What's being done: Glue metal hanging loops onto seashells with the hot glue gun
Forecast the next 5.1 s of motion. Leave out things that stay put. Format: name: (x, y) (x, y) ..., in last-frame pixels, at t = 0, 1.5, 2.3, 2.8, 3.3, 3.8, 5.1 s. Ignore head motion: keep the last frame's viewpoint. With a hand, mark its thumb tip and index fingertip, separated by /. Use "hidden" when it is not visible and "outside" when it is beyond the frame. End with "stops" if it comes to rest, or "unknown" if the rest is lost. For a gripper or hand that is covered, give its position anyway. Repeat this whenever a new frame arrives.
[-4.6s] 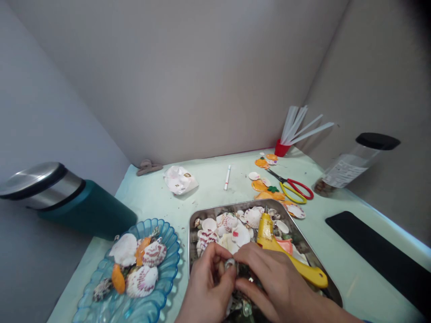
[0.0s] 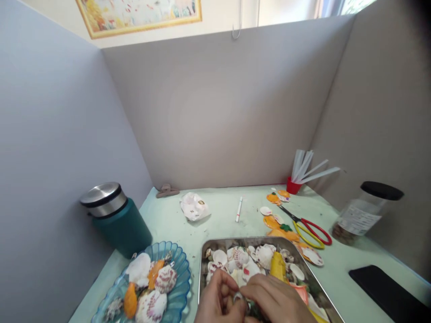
left hand: (247, 301)/(232, 293) (246, 292)/(237, 291) (249, 295)/(240, 297) (247, 292)/(240, 290) (249, 295)/(242, 286) (240, 290)/(242, 286) (240, 287)/(246, 278)

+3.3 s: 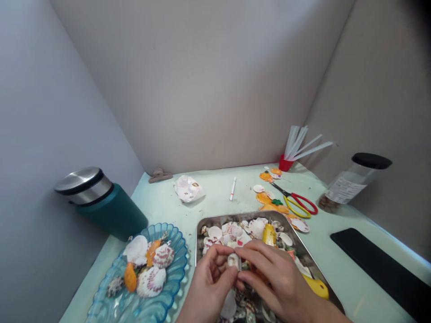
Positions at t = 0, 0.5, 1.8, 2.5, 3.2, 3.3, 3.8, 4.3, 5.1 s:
left hand: (243, 265)/(236, 257) (234, 261)/(236, 257) (234, 258)/(239, 250) (240, 265)/(241, 247) (244, 270)/(241, 246) (245, 270)/(241, 246) (246, 268)/(240, 246) (243, 266)/(238, 254) (239, 262)/(240, 261)
right hand: (248, 269)/(236, 256) (244, 273)/(238, 258) (250, 270)/(244, 276) (249, 267)/(244, 274) (250, 268)/(243, 275) (250, 267)/(243, 273) (250, 269)/(242, 272) (251, 269)/(242, 270) (247, 279)/(239, 265)

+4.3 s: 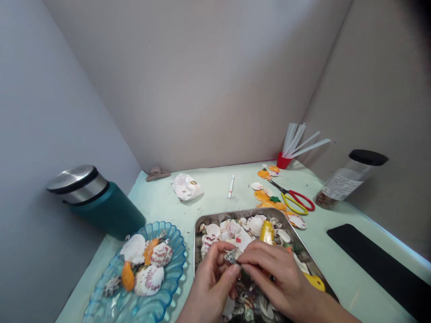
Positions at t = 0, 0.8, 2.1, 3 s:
small grey-white spiral seashell with metal loop: (232, 257) (235, 263) (240, 268) (239, 270)
left hand: (241, 263)/(236, 251) (236, 260)/(238, 259) (238, 259)/(246, 262) (242, 270)/(248, 269)
right hand: (249, 266)/(240, 267) (245, 277)/(237, 262) (244, 277)/(231, 255) (243, 283)/(230, 258)

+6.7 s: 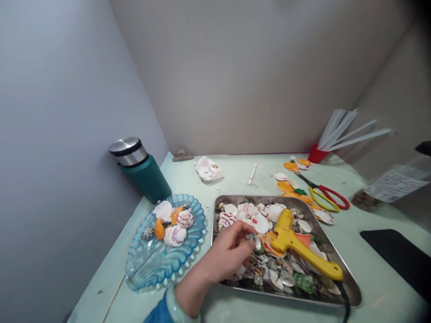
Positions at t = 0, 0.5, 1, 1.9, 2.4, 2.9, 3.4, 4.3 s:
small grey-white spiral seashell with metal loop: (255, 241) (253, 242) (251, 234) (249, 232) (252, 229) (253, 232) (253, 235) (252, 236)
left hand: (249, 242)/(253, 237) (252, 244)/(255, 237) (251, 232)/(251, 231) (252, 229)/(251, 230) (250, 228)/(252, 226) (252, 230)/(254, 231) (253, 234)/(254, 234) (253, 233)/(252, 234)

